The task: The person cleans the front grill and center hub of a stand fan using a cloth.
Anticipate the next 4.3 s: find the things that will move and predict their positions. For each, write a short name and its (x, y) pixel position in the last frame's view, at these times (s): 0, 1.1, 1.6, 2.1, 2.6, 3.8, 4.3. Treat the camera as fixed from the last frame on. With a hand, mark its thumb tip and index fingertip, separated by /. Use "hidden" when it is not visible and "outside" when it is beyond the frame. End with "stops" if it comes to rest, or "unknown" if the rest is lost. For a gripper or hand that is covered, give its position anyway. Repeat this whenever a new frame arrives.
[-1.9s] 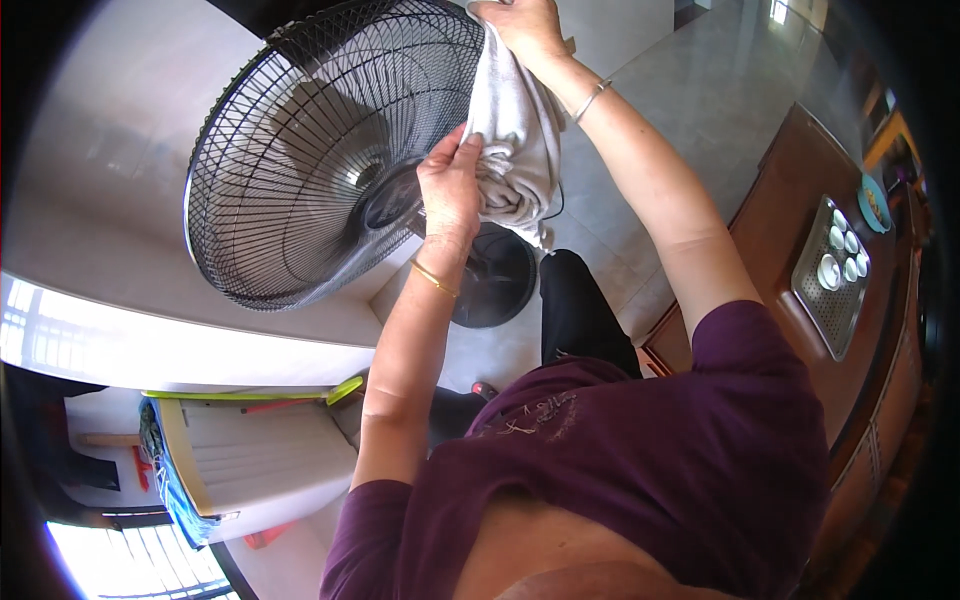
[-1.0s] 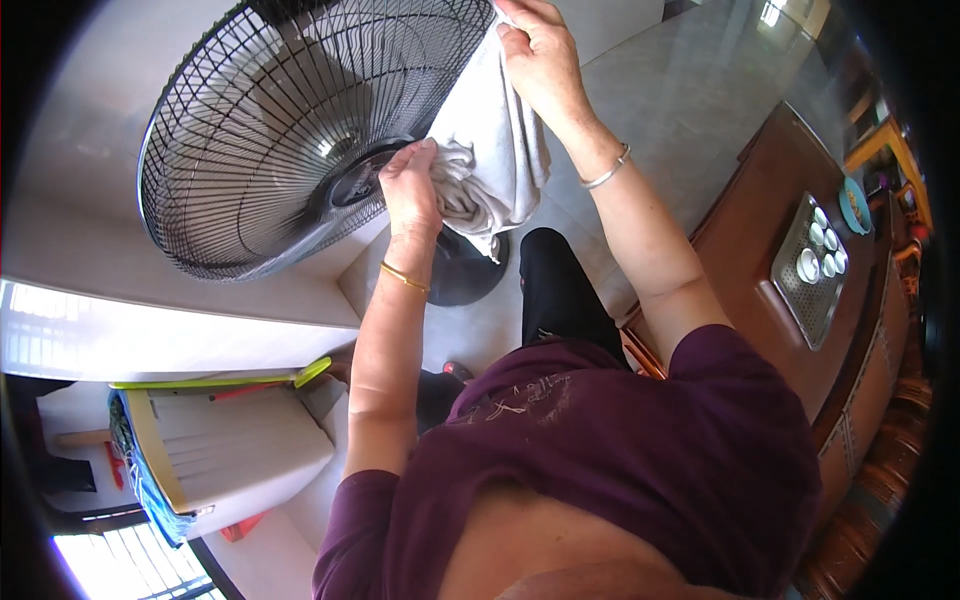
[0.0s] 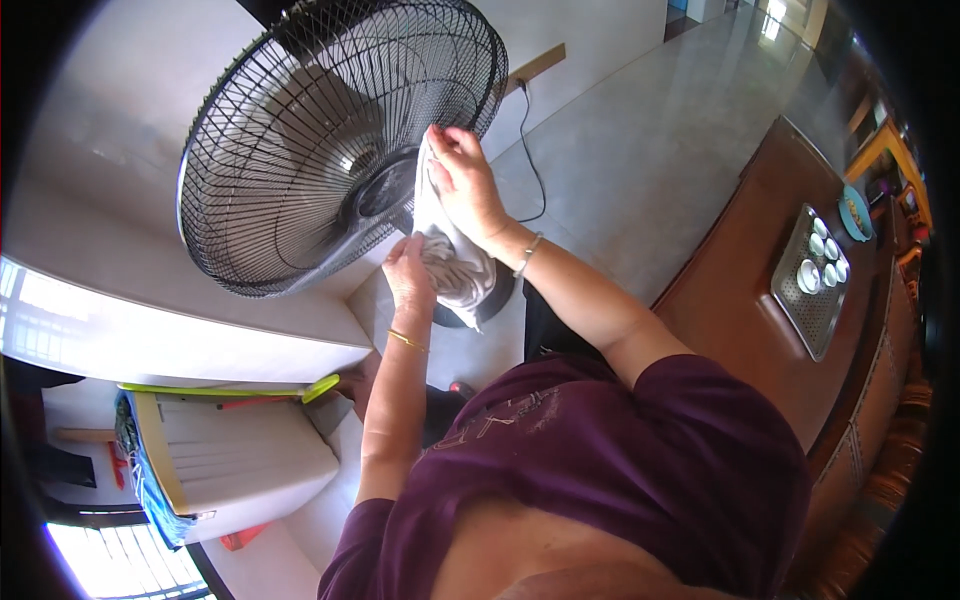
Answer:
white cloth: (447, 247) (502, 172) (482, 186) (463, 269) (507, 163) (506, 178) (494, 203)
left hand: (419, 233)/(423, 231) (453, 158)/(459, 159) (432, 179)/(438, 178) (427, 236)/(432, 234) (459, 167)/(465, 165) (467, 170)/(471, 169) (463, 192)/(469, 189)
right hand: (436, 161)/(430, 128) (482, 25)/(476, 10) (475, 84)/(486, 49) (424, 170)/(430, 136) (517, 30)/(521, 21) (494, 20)/(500, 38) (480, 78)/(491, 44)

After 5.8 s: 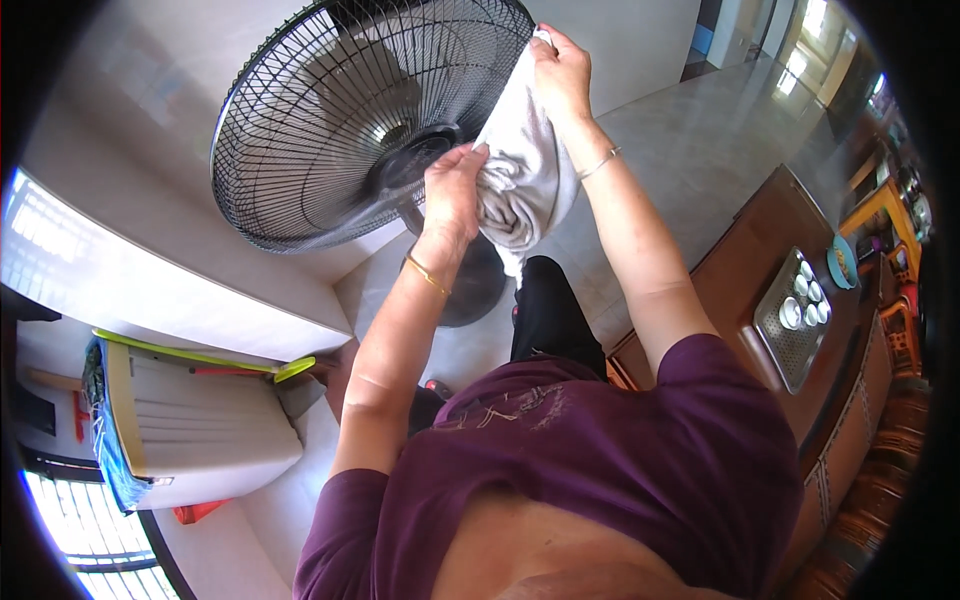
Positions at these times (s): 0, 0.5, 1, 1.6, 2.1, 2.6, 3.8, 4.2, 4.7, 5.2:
white cloth: (525, 165) (499, 191) (472, 233) (459, 237) (440, 269) (451, 299) (527, 150) (517, 110) (497, 164) (465, 175)
left hand: (482, 147)/(485, 147) (464, 171)/(466, 172) (445, 211)/(451, 211) (433, 244)/(439, 240) (413, 277)/(408, 248) (429, 283)/(435, 272) (502, 155)/(486, 128) (504, 98)/(499, 54) (470, 130)/(479, 98) (437, 154)/(450, 121)
right hand: (540, 40)/(542, 29) (508, 74)/(520, 52) (464, 119)/(502, 82) (450, 164)/(437, 151) (444, 224)/(402, 195) (430, 240)/(394, 206) (565, 65)/(549, 50) outside (499, 40)/(505, 21) (473, 82)/(487, 74)

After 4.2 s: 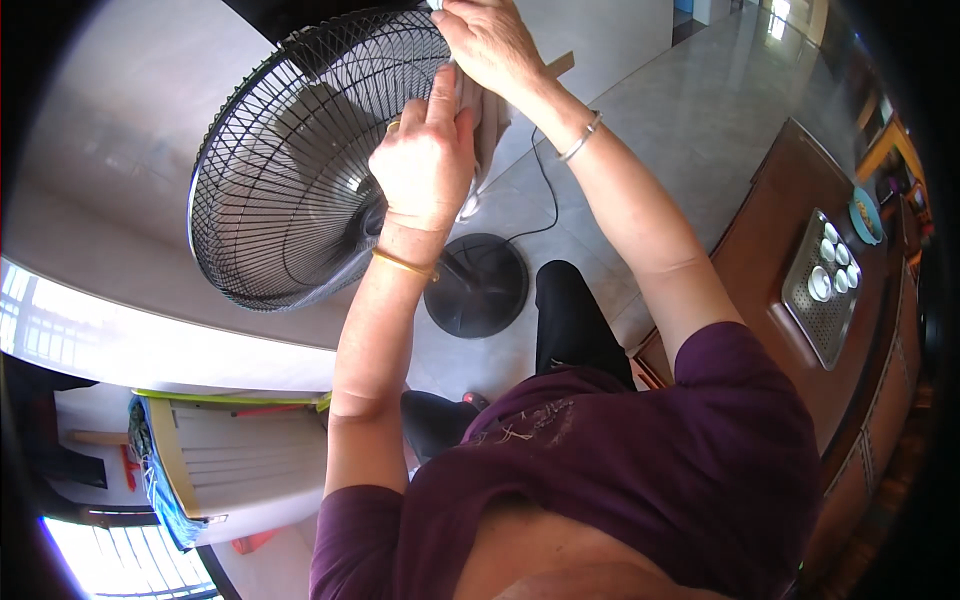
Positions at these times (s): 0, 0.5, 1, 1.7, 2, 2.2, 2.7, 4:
white cloth: (482, 127) (471, 191) (445, 204) (437, 270) (495, 212) (515, 151) (494, 157) (479, 224)
left hand: (466, 118)/(447, 73) (439, 159)/(441, 124) (415, 186)/(420, 151) (414, 247)/(404, 219) (463, 214)/(464, 182) (490, 144)/(491, 112) (464, 150)/(456, 115) (451, 233)/(444, 212)
right hand: (440, 8)/(436, 0) (439, 61)/(442, 39) (429, 109)/(443, 96) (419, 206)/(415, 180) (496, 123)/(491, 110) (487, 32)/(492, 18) (476, 56)/(463, 21) (486, 162)/(478, 160)

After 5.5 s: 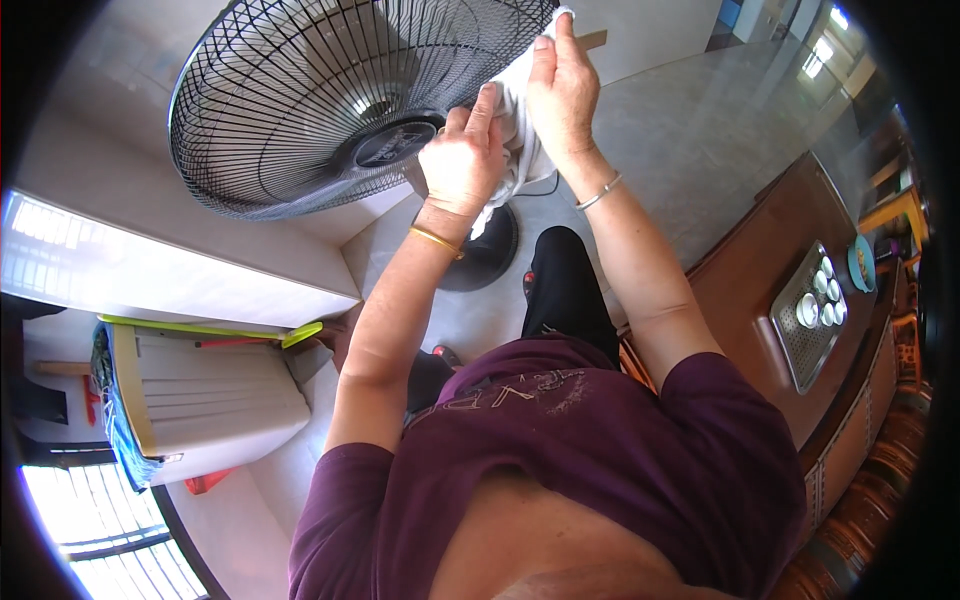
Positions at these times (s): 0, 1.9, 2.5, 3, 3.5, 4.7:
white cloth: (519, 127) (539, 111) (482, 188) (462, 210) (448, 257) (495, 220)
left hand: (491, 125)/(490, 89) (509, 107)/(514, 85) (467, 172)/(464, 153) (437, 245)/(410, 213) (422, 243)/(399, 214) (464, 199)/(460, 191)
right hand: (537, 46)/(550, 19) (555, 11)/outside (482, 88)/(503, 59) (483, 132)/(451, 120) (448, 194)/(410, 177) (519, 136)/(491, 133)

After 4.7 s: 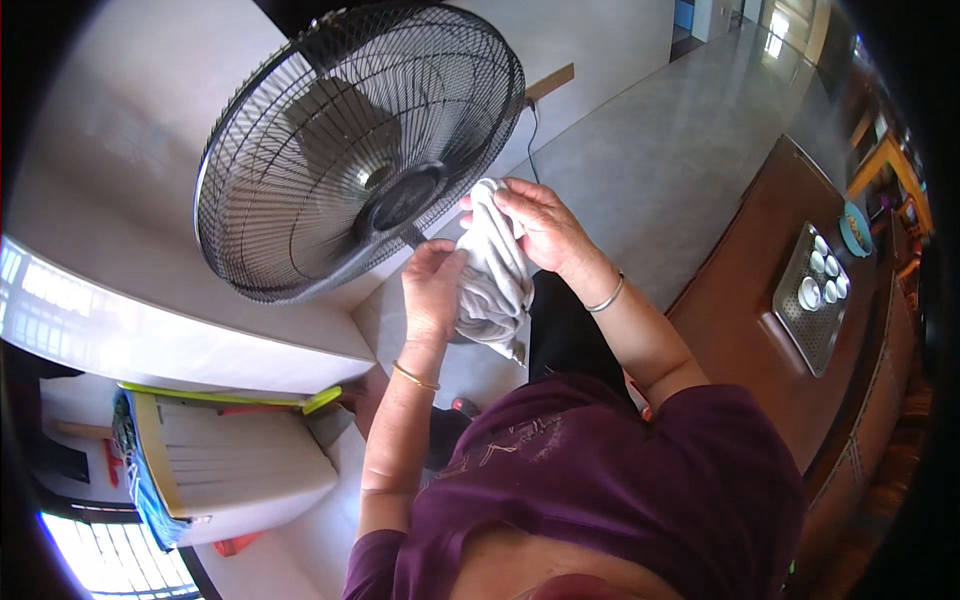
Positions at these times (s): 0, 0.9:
white cloth: (492, 270) (520, 145)
left hand: (462, 253)/(457, 247) (503, 123)/(497, 111)
right hand: (503, 190)/(477, 189) (506, 35)/(503, 26)

